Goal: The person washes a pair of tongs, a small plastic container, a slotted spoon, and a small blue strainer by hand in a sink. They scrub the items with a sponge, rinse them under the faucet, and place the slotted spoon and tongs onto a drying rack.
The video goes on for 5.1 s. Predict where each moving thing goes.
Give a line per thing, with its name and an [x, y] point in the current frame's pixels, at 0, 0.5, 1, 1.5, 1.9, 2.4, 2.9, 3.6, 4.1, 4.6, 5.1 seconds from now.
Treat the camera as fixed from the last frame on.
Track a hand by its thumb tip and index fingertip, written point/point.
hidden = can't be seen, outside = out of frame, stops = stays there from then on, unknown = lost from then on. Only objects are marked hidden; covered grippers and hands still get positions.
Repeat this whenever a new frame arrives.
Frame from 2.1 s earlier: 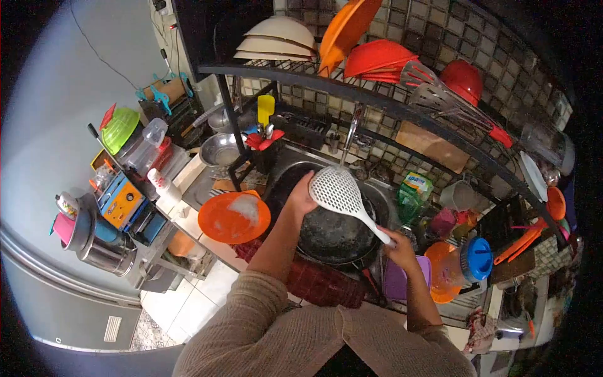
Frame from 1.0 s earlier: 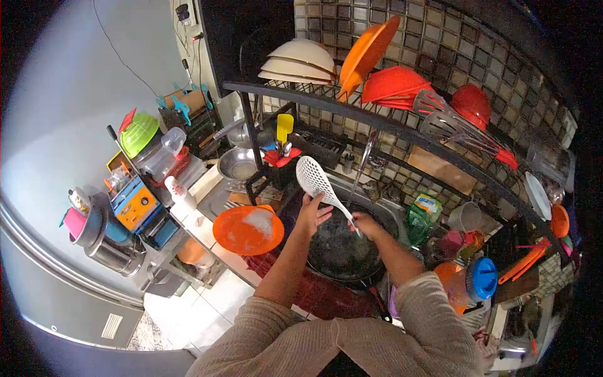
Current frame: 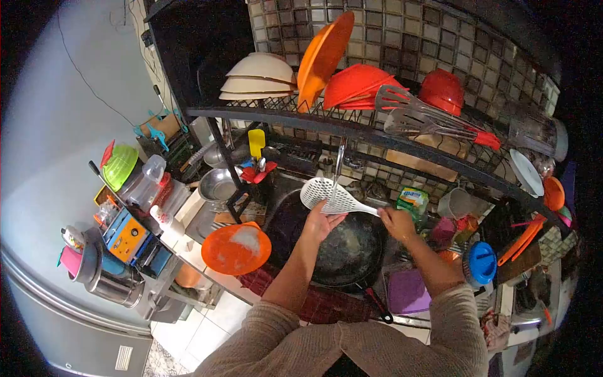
white slotted spoon: [336, 199] [362, 222] [368, 230] [386, 156] [450, 85] [441, 72] [437, 111] [128, 214] [160, 73] [173, 30] [179, 19]
left hand: [326, 200]/[334, 200] [326, 210]/[328, 211] [306, 226]/[308, 224] [318, 246]/[326, 244] [321, 256]/[330, 252] [317, 254]/[324, 250] [268, 260]/[271, 253] [141, 195]/[141, 188] [140, 77]/[160, 78] [154, 34]/[175, 32] [160, 26]/[176, 24]
right hand: [381, 211]/[387, 217] [404, 245]/[406, 240] [427, 260]/[416, 244] [473, 243]/[468, 223] [509, 165]/[514, 142] [498, 127]/[503, 109] [515, 185]/[523, 157] [318, 191]/[311, 195] [335, 186]/[336, 183] [340, 196]/[340, 196] [333, 198]/[333, 198]

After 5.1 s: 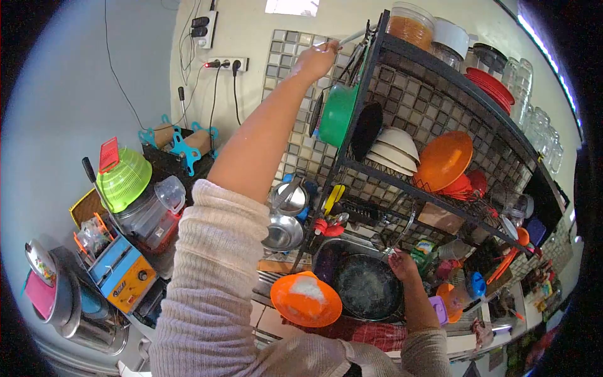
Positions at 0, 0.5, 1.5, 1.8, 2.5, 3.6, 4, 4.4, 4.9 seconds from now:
white slotted spoon: [334, 43] [331, 42] [295, 123] [319, 148] stops
small blue strainer: hidden hidden hidden hidden [332, 293] [351, 285] [375, 261] [379, 256] [383, 258]
left hand: [335, 41]/[336, 49] [328, 39]/[327, 46] [321, 106]/[323, 69] [305, 210]/[297, 178] [318, 353]/[307, 346] [333, 359]/[328, 353] [351, 341]/[347, 334] [363, 331]/[360, 325] [376, 275]/[369, 275]
right hand: [399, 250]/[397, 250] [399, 252]/[397, 252] [389, 244]/[385, 248] [363, 293]/[364, 284] [368, 308]/[361, 303] [359, 280]/[354, 274] [384, 264]/[380, 256] [388, 261]/[384, 254] [392, 259]/[388, 255]

